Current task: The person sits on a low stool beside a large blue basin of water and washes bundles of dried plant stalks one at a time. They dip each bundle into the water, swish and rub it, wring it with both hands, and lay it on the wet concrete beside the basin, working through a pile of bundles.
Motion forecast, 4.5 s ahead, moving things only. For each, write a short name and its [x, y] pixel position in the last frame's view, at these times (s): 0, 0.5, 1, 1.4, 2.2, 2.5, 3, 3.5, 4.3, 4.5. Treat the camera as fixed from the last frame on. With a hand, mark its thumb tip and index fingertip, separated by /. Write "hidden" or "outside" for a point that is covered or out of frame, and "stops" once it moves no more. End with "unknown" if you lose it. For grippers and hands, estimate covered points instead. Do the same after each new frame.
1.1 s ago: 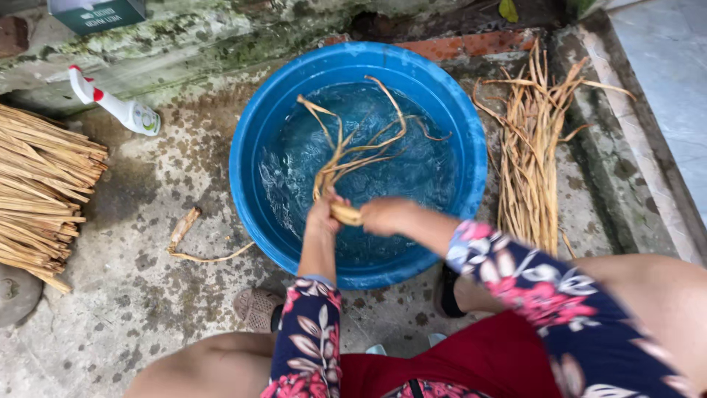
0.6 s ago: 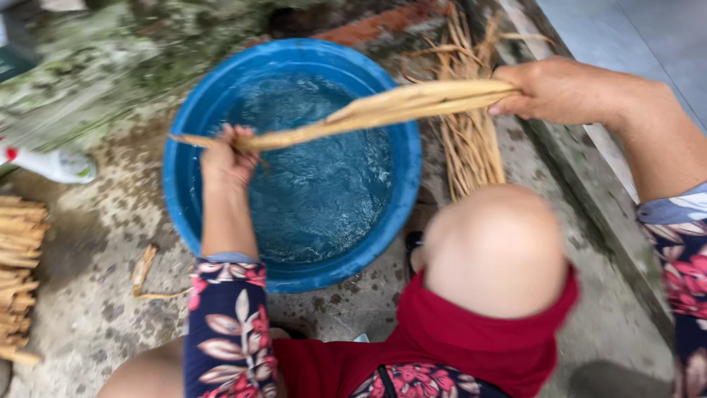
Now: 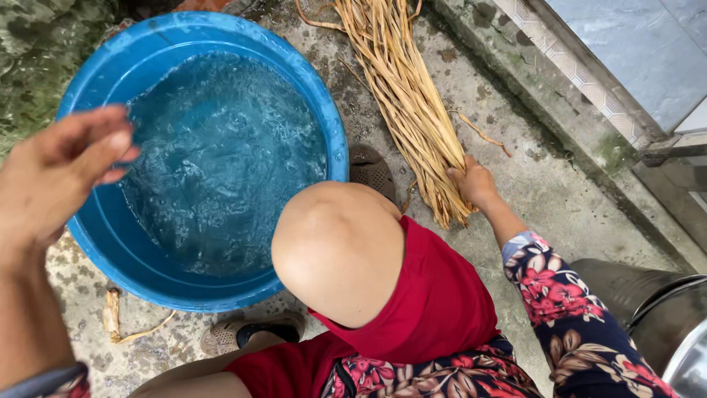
small bundle of wet stalks: [418, 97] [374, 96] [374, 96] [374, 96] [374, 96] [374, 96] [374, 96] [374, 96] hidden hidden
left hand: [122, 138]/[119, 114] [74, 264]/[54, 251] [71, 254]/[44, 243] [85, 256]/[63, 246] [57, 383]/[31, 377] outside [95, 363]/[79, 348] [101, 273]/[84, 255] outside outside
right hand: [448, 168]/[461, 160] [442, 177]/[472, 154] [391, 49]/[398, 18] [184, 118]/[151, 98] [202, 109]/[187, 98] [218, 137]/[203, 127] [176, 0]/outside [438, 196]/[432, 193] [296, 2]/outside [186, 102]/[177, 105]

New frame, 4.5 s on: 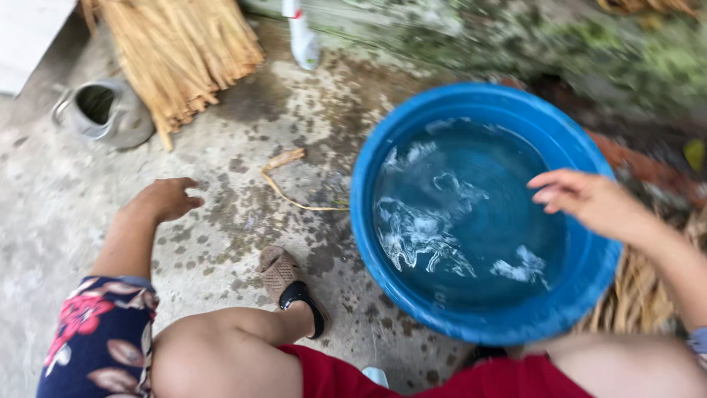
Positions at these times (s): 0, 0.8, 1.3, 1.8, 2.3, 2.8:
large tied bundle of dried stalks: [149, 55] [149, 55] [147, 51] [155, 49] [189, 76] [291, 135]
left hand: [201, 204]/[197, 186] [202, 143]/[178, 136] [198, 98]/[148, 102] [210, 106]/[178, 98] [280, 216]/[263, 206] [301, 207]/[271, 172]
right hand: [546, 195]/[531, 184] [359, 142]/[363, 138] [364, 145]/[367, 142] [362, 142]/[364, 140] [337, 137]/[347, 96] [331, 124]/[342, 82]

